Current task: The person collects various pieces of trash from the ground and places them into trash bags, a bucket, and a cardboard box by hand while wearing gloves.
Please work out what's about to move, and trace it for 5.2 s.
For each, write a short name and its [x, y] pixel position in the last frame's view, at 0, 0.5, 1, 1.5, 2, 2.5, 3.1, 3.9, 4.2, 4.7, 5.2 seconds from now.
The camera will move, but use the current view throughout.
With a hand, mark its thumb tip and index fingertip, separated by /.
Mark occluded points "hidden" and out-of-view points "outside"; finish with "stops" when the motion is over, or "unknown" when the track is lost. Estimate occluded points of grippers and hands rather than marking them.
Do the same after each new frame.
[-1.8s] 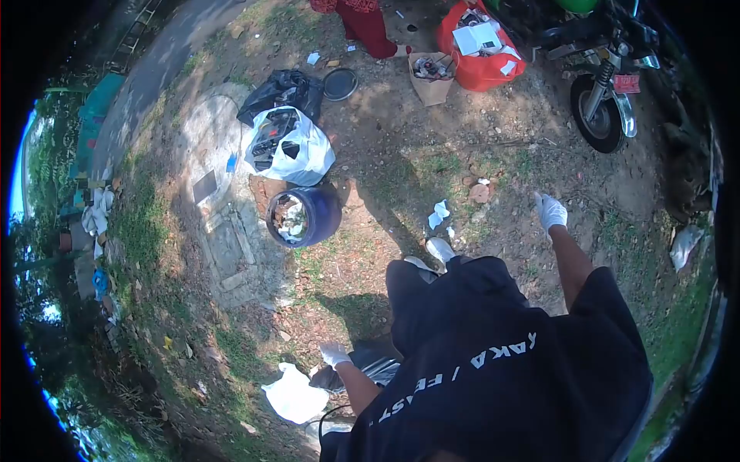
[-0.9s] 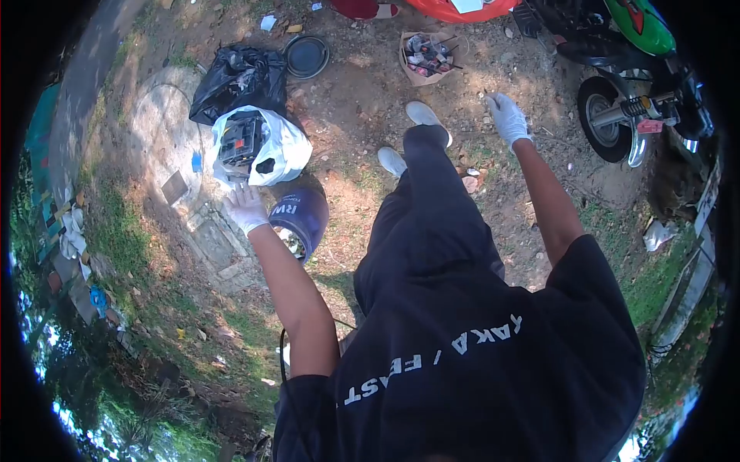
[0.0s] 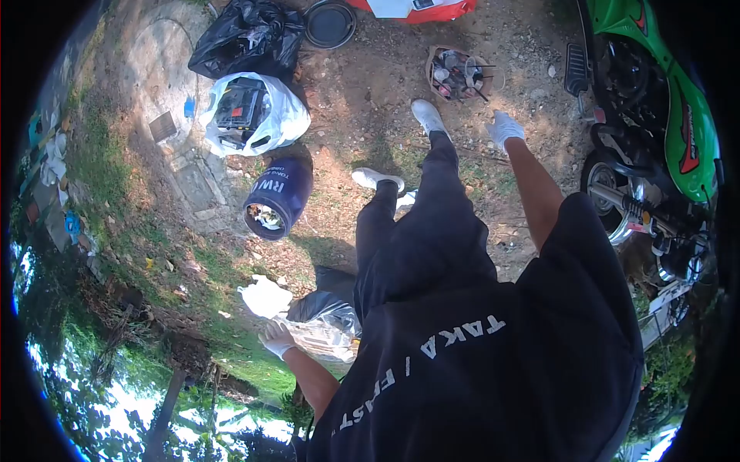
blue plastic bucket: [277, 199] [277, 199] [277, 199] [277, 199] [284, 200] [287, 218] [313, 265] [305, 267] [306, 261] stops
left hand: [258, 336]/[264, 327] [239, 315]/[243, 304] [216, 292]/[219, 287] [260, 273]/[265, 272] [266, 236]/[270, 236] [272, 260]/[274, 260] [298, 295]/[300, 296] [274, 292]/[274, 297] [247, 216]/[252, 212] [237, 138]/[244, 136] [231, 168]/[234, 164]
right hand: [486, 124]/[497, 114] [442, 129]/[461, 114] [316, 174]/[328, 154] [229, 172]/[232, 160] [246, 207]/[242, 199] [249, 239]/[247, 234] [279, 275]/[276, 270] [270, 249]/[273, 241] [236, 165]/[237, 157] [216, 111]/[201, 107] [204, 118]/[192, 119]

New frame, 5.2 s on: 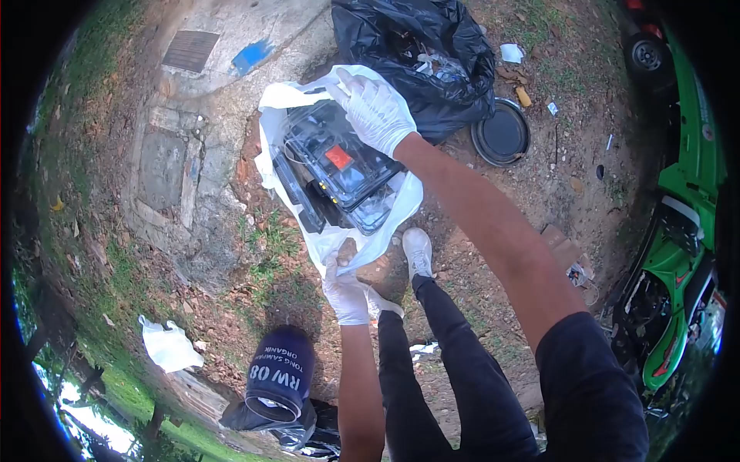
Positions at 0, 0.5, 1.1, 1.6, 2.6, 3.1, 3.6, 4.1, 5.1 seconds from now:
white bag of plastic food trays: [340, 167] [322, 186] [322, 181] [329, 185] stops
yellow food scrap: [523, 96] [523, 96] [523, 96] [523, 96] [541, 105] [542, 127] [540, 114] outside outside
white paper napkin: [511, 53] [511, 53] [511, 53] [511, 53] [511, 53] [508, 52] [525, 62] hidden hidden
left hand: [332, 260]/[335, 253] [286, 274]/[293, 258] [292, 261]/[301, 257] [497, 85]/[485, 82] [549, 94]/[542, 97] [547, 114]/[540, 116] [545, 101]/[538, 101] unknown
right hand: [355, 112]/[336, 86] [314, 151]/[316, 138] [326, 149]/[325, 133] [558, 115]/[565, 111] [559, 80]/[559, 75] [520, 55]/[518, 41] [535, 59]/[535, 60] [685, 122]/[685, 128] unknown

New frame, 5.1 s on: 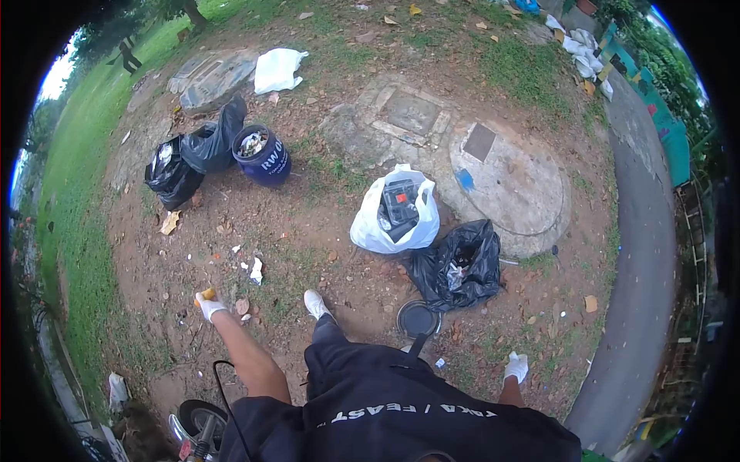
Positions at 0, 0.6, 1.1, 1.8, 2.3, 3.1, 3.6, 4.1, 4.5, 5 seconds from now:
yellow food scrap: [208, 295] [155, 279] [150, 194] [161, 125] [200, 108] [293, 181] [378, 234] [438, 152] [502, 133] [449, 126]
left hand: [193, 293]/[200, 291] [145, 269]/[148, 273] [147, 183]/[152, 188] [161, 119]/[162, 123] [200, 107]/[202, 105] [283, 160]/[297, 172] [368, 207]/[383, 223] [434, 133]/[442, 144] [490, 110]/[500, 122] [434, 106]/[446, 116]
right hand: [514, 353]/[515, 358] [398, 211]/[406, 218] [355, 169]/[362, 167] [242, 118]/[242, 120] [257, 120]/[260, 124] [225, 321]/[228, 330] [232, 317]/[233, 322] [297, 293]/[297, 299] [376, 290]/[376, 295] [343, 328]/[343, 335]

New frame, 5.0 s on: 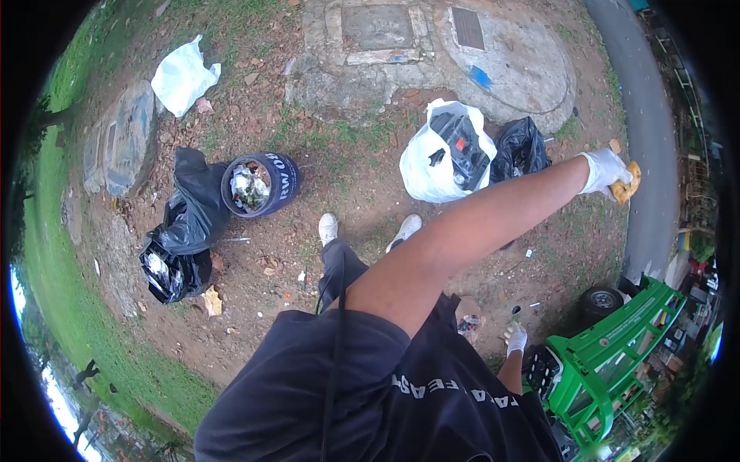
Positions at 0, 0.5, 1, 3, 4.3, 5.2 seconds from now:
yellow food scrap: [626, 182] [301, 151] [387, 150] [254, 189] stops
left hand: [629, 180]/[628, 178] [285, 150]/[293, 146] [349, 149]/[366, 144] [407, 162]/[398, 163] [465, 153]/[457, 160] [460, 161]/[449, 170]
right hand: [515, 320]/[513, 321] [465, 300]/[465, 300] [465, 298]/[466, 296] [541, 280]/[540, 280] [498, 116]/[498, 120] [489, 143]/[492, 144]

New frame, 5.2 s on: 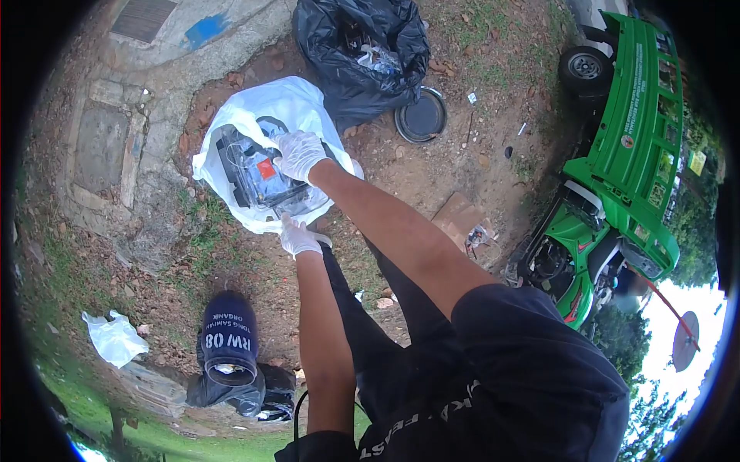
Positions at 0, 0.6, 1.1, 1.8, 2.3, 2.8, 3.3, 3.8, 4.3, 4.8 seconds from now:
white bag of plastic food trays: [272, 156] [275, 158] [278, 164] [224, 275] [163, 395] [143, 425] [170, 431] [185, 433] [202, 399] [205, 377]
left hand: [284, 211]/[291, 217] [279, 209]/[288, 218] [261, 217]/[273, 212] [188, 339]/[204, 309] [149, 444]/[149, 441] outside outside outside/[183, 461] [214, 428]/[213, 426] [215, 406]/[213, 401]
right hand: [276, 159]/[282, 146] [289, 147]/[297, 135] [289, 173]/[290, 162] [221, 341]/[206, 322] [172, 460]/[156, 452] unknown

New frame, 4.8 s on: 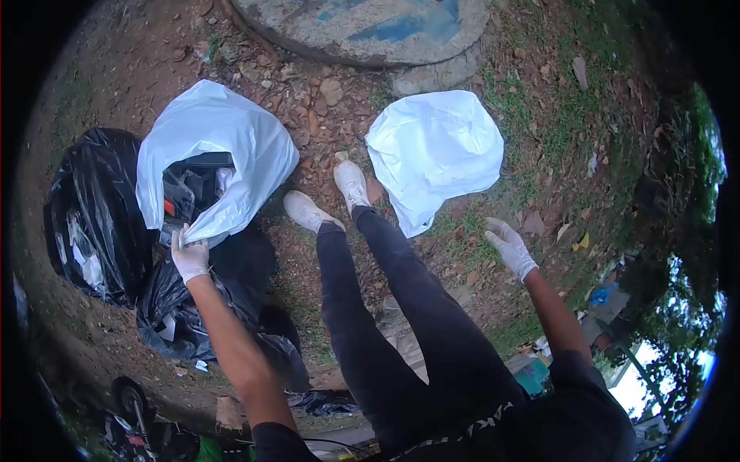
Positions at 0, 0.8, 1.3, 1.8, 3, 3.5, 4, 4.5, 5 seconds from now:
empty white plastic bag: [434, 154] [434, 154] [434, 154] [434, 154] [629, 231] [684, 222] outside outside [244, 453]
left hand: [172, 232]/[182, 225] [324, 278]/[315, 281] [297, 231]/[288, 241] [406, 178]/[396, 175] outside/[200, 455] outside [446, 440]/[441, 435] [478, 421]/[477, 413] [472, 434]/[472, 426]
right hand: [489, 236]/[490, 219] [507, 223]/[510, 219] [475, 224]/[478, 225] [487, 193]/[486, 198] [683, 203]/[672, 189] unknown

